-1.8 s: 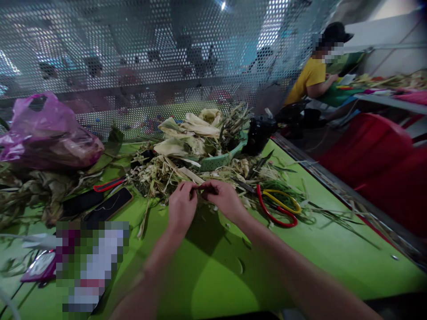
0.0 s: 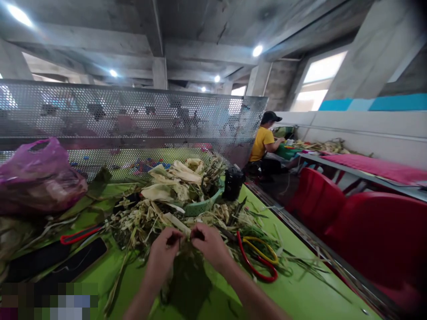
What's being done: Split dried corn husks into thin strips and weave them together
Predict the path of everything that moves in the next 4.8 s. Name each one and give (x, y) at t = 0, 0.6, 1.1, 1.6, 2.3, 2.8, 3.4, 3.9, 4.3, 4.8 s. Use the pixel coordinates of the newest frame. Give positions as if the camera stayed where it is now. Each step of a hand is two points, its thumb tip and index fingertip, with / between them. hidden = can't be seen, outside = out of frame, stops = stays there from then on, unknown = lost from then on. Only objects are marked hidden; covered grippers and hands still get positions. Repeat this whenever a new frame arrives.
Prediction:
left hand: (179, 240)/(183, 238) (177, 234)/(176, 234) (176, 233)/(172, 236) (178, 234)/(176, 237) (179, 241)/(180, 238) stops
right hand: (197, 242)/(192, 240) (189, 235)/(191, 235) (192, 235)/(193, 237) (193, 233)/(193, 236) (187, 237)/(187, 239) (187, 238)/(186, 237) (191, 239)/(190, 239) (197, 227)/(193, 226) (187, 239)/(185, 238) (188, 241)/(187, 241)

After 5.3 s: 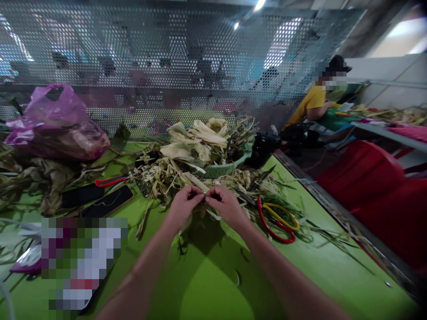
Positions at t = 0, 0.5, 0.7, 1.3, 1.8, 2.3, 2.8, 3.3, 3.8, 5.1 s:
left hand: (205, 196)/(202, 195) (206, 199)/(201, 195) (205, 196)/(202, 196) (203, 196)/(202, 195) (204, 200)/(199, 195) (200, 198)/(204, 196) (201, 200)/(203, 198) (202, 199)/(205, 197) (199, 196)/(203, 196) (197, 187)/(197, 187)

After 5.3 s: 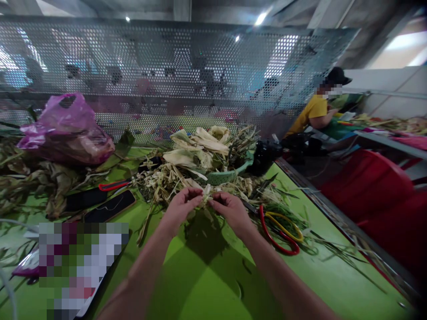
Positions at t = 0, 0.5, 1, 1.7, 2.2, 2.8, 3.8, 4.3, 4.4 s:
red and yellow handled scissors: (272, 221) (272, 221) (272, 221) (272, 221) (272, 221) (272, 221) (272, 221) (284, 229) (281, 229)
left hand: (202, 198)/(202, 192) (206, 202)/(204, 199) (207, 204)/(204, 202) (207, 204)/(207, 200) (206, 206)/(207, 202) (203, 204)/(202, 203) (207, 204)/(204, 204) (204, 205)/(201, 203) (204, 205)/(201, 203)
right hand: (209, 201)/(210, 204) (211, 201)/(211, 204) (211, 202)/(211, 200) (212, 203)/(211, 206) (214, 205)/(211, 206) (216, 202)/(215, 202) (271, 225)/(267, 222) (293, 241)/(285, 218) unknown

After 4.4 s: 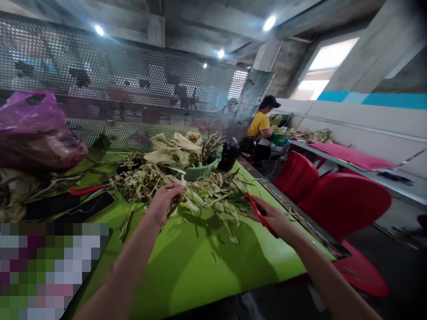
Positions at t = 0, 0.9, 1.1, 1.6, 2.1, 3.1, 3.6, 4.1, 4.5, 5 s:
red and yellow handled scissors: (243, 206) (223, 206) (222, 205) (223, 201) (221, 202) (224, 202) (219, 203) (217, 203) (219, 206) (228, 209)

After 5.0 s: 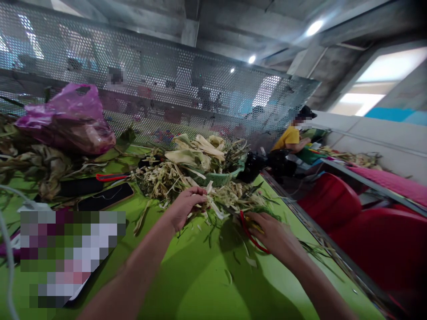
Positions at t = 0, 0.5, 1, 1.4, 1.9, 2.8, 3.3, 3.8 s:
woven corn husk strips: (209, 196) (216, 201) (219, 201) (217, 205) (224, 204) stops
red and yellow handled scissors: (247, 226) (261, 231) stops
left hand: (208, 199)/(206, 196) (216, 206)/(215, 201) (217, 199)/(215, 197) (217, 200)/(212, 202) (215, 207)/(222, 193) (224, 207)/(221, 206) (227, 206)/(221, 205) (226, 205)/(219, 201)
right hand: (251, 222)/(245, 212) (217, 197)/(219, 199) (226, 196)/(228, 201) (222, 204)/(224, 202) (231, 200)/(233, 203) (230, 197)/(229, 205) (229, 199)/(230, 206) (230, 199)/(230, 200)

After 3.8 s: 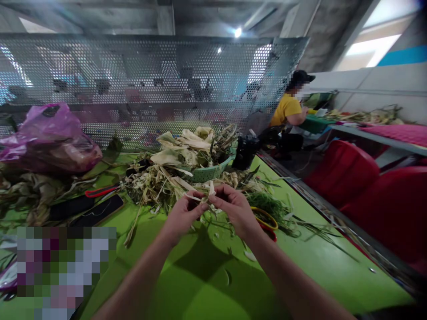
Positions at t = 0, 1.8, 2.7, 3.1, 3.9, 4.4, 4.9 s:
woven corn husk strips: (208, 198) (185, 195) (184, 196) (185, 196) (193, 195) (195, 197) (199, 211)
red and yellow handled scissors: (260, 220) (235, 225) (226, 220) (233, 214) (236, 221) (243, 222) (214, 208)
left hand: (208, 203)/(205, 199) (188, 192)/(189, 193) (191, 193)/(191, 195) (189, 199)/(191, 196) (195, 201)/(198, 201) (193, 208)/(196, 206) (197, 225)/(202, 222)
right hand: (211, 196)/(213, 197) (229, 237)/(223, 205) (216, 227)/(212, 212) (225, 220)/(221, 205) (228, 231)/(223, 210) (234, 228)/(230, 211) (201, 212)/(206, 195)

